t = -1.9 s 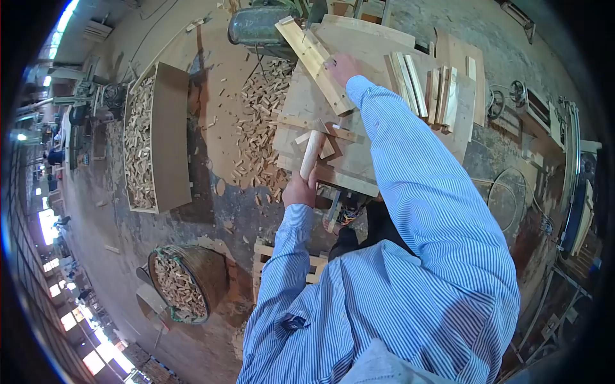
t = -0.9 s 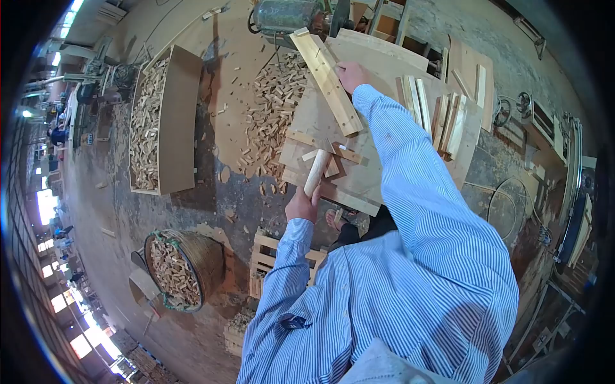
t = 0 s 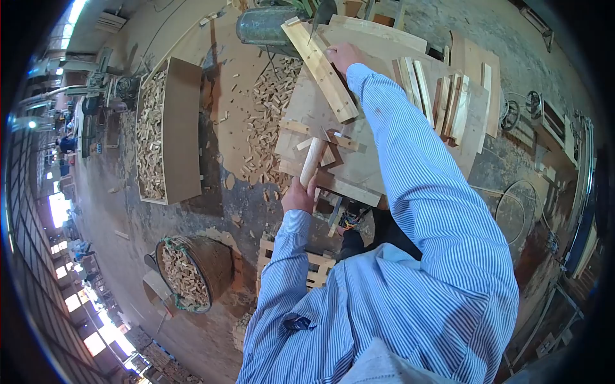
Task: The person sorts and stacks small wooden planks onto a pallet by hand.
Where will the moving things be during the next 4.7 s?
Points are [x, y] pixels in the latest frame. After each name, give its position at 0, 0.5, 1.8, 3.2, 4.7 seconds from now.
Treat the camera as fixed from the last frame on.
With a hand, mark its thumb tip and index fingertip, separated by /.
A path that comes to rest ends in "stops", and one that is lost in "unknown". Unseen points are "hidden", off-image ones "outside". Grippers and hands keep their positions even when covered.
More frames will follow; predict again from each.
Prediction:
plywood sliding saw table with wooden handle and fence: [370, 114] [377, 115] [372, 112] [340, 182] [388, 163]
small tan wooden plank: [322, 45] [328, 45] [318, 37] [315, 289] hidden
small tan wooden plank: [399, 78] [399, 78] [399, 78] [399, 78] [392, 90]
left hand: [315, 179]/[301, 185] [316, 181]/[301, 187] [319, 176]/[305, 183] [290, 277]/[296, 277] [306, 207]/[295, 205]
right hand: [328, 50]/[326, 51] [335, 54]/[340, 51] [322, 43]/[326, 44] [287, 256]/[286, 246] [400, 134]/[407, 129]

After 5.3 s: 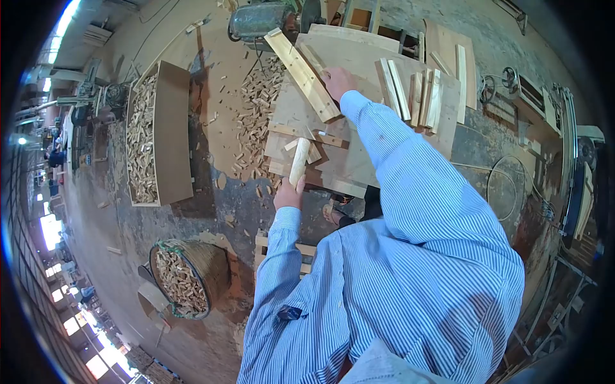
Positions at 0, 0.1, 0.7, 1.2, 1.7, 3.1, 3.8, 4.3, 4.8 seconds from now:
plywood sliding saw table with wooden handle and fence: [354, 116] [352, 115] [352, 97] [362, 85] [352, 110] [360, 84] [347, 113] [347, 103] [354, 80]
small tan wooden plank: [312, 62] [307, 59] [307, 47] [311, 41] [307, 56] [316, 35] [300, 50] [297, 42] [303, 32]
left hand: [303, 177]/[290, 184] [303, 177]/[290, 184] [307, 162]/[294, 170] [310, 151]/[295, 160] [304, 174]/[290, 183] [310, 149]/[296, 158] [302, 179]/[290, 187] [305, 171]/[293, 179] [310, 147]/[297, 157]
right hand: [323, 75]/[325, 72] [316, 73]/[318, 71] [315, 57]/[318, 56] [322, 51]/[325, 49] [318, 66]/[317, 67] [331, 36]/[334, 38] [304, 57]/[305, 59] [300, 44]/[302, 46] [306, 28]/[309, 31]

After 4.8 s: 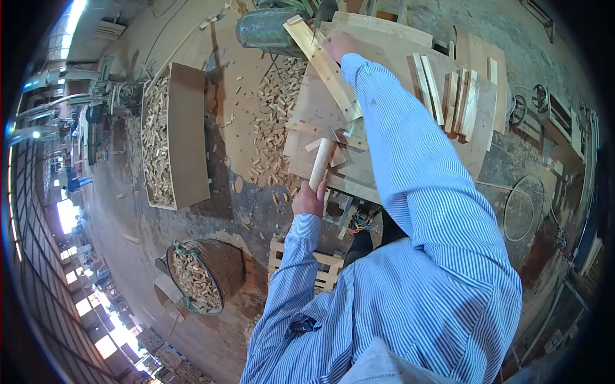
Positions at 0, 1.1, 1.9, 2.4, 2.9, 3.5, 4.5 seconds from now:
plywood sliding saw table with wooden handle and fence: [376, 116] [364, 179] [364, 179] [386, 172] [381, 167] [361, 171] [387, 129]
small tan wooden plank: [320, 38] [280, 267] hidden hidden hidden hidden hidden
small pale wooden plank: [422, 84] [422, 84] [422, 84] [411, 92] [369, 96] [323, 73] [325, 46]
left hand: [324, 182]/[310, 190] [269, 267]/[275, 260] [158, 232]/[158, 219] [310, 220]/[305, 219] [312, 221]/[300, 222] [315, 216]/[302, 218] [325, 183]/[310, 188]
right hand: [321, 40]/[325, 42] [283, 273]/[283, 262] [336, 257]/[342, 252] [413, 148]/[422, 143] [386, 141]/[392, 132] [323, 104]/[333, 102] [336, 66]/[344, 68]

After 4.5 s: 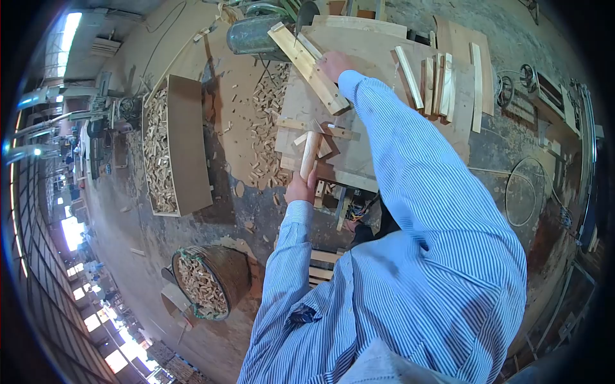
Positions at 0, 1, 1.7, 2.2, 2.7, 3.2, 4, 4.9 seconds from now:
plywood sliding saw table with wooden handle and fence: [363, 108] [347, 136] [358, 103] [357, 121] [346, 144] [347, 129] [358, 110] [345, 153]
small pale wooden plank: [309, 47] [292, 64] [305, 42] [309, 53] [290, 66] [290, 53] [309, 44] [276, 269]
left hand: [315, 170]/[302, 178] [309, 197]/[297, 203] [315, 170]/[302, 177] [312, 185]/[299, 190] [308, 204]/[296, 209] [310, 195]/[298, 198] [314, 178]/[301, 185] [274, 264]/[276, 260]
right hand: [316, 62]/[324, 63] [305, 75]/[307, 76] [314, 50]/[315, 51] [313, 64]/[319, 59] [300, 76]/[304, 76] [300, 62]/[303, 62] [307, 53]/[315, 51] [265, 240]/[269, 229]

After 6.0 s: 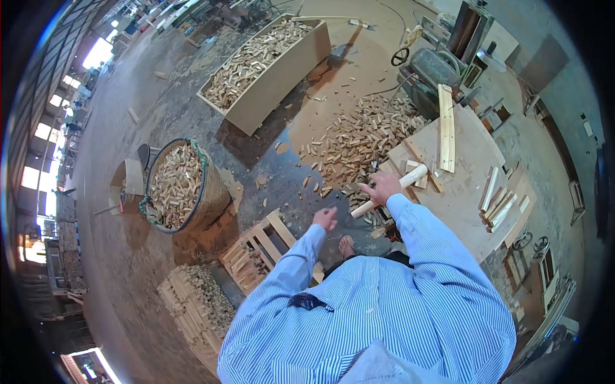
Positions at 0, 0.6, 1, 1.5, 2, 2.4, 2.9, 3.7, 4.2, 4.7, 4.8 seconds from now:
plywood sliding saw table with wooden handle and fence: [461, 182] [473, 185] [471, 189] [465, 181] [464, 176] [477, 164] [475, 172] [470, 172] [480, 165] [471, 175] [469, 177]
small whitish wooden plank: [490, 188] [490, 188] [487, 178] [453, 131] [453, 118] [462, 111] [464, 122] [456, 108] [464, 113] [456, 118] [453, 118]
left hand: [336, 206]/[336, 210] [392, 206]/[380, 193] [397, 200]/[383, 194] [398, 197]/[388, 191] [402, 193]/[392, 189] [420, 181]/[409, 176] [414, 185]/[400, 181] [408, 190]/[396, 185] [420, 180]/[409, 176] [407, 191]/[396, 186] [403, 194]/[392, 188]
right hand: [361, 184]/[373, 181] [445, 188]/[448, 184] [485, 192]/[490, 192] [454, 141]/[457, 144] [454, 126]/[456, 129] [465, 118]/[466, 121] [469, 132]/[470, 132] [462, 117]/[461, 116] [476, 118]/[475, 120] [465, 125]/[464, 129] [460, 126]/[459, 128]

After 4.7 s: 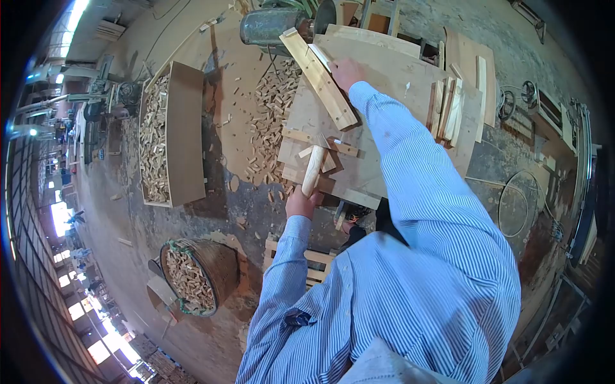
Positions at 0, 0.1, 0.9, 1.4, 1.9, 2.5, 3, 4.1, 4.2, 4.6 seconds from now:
plywood sliding saw table with wooden handle and fence: [371, 124] [369, 129] [366, 116] [375, 101] [366, 123] [366, 145] [366, 145] [386, 138] [381, 137] [366, 135]
small whitish wooden plank: [322, 58] [319, 61] [310, 40] [320, 35] [296, 134] [321, 291] hidden hidden hidden hidden
small cream wooden plank: [454, 109] [454, 109] [454, 109] [454, 109] [454, 109] [454, 109] [454, 109] [425, 91] [394, 88] [327, 74]
left hand: [318, 190]/[306, 192] [317, 194]/[304, 196] [318, 186]/[307, 189] [323, 171]/[311, 175] [314, 183]/[301, 179] [292, 279]/[298, 275] [140, 228]/[145, 223] [301, 206]/[298, 212] [305, 206]/[298, 211] [311, 200]/[300, 207]
right hand: [329, 65]/[334, 66] [325, 69]/[329, 70] [316, 48]/[319, 49] [320, 42]/[325, 41] [305, 142]/[306, 136] [285, 261]/[286, 249] [332, 231]/[335, 222] [430, 121]/[432, 122] [403, 117]/[406, 116] [334, 95]/[340, 92]

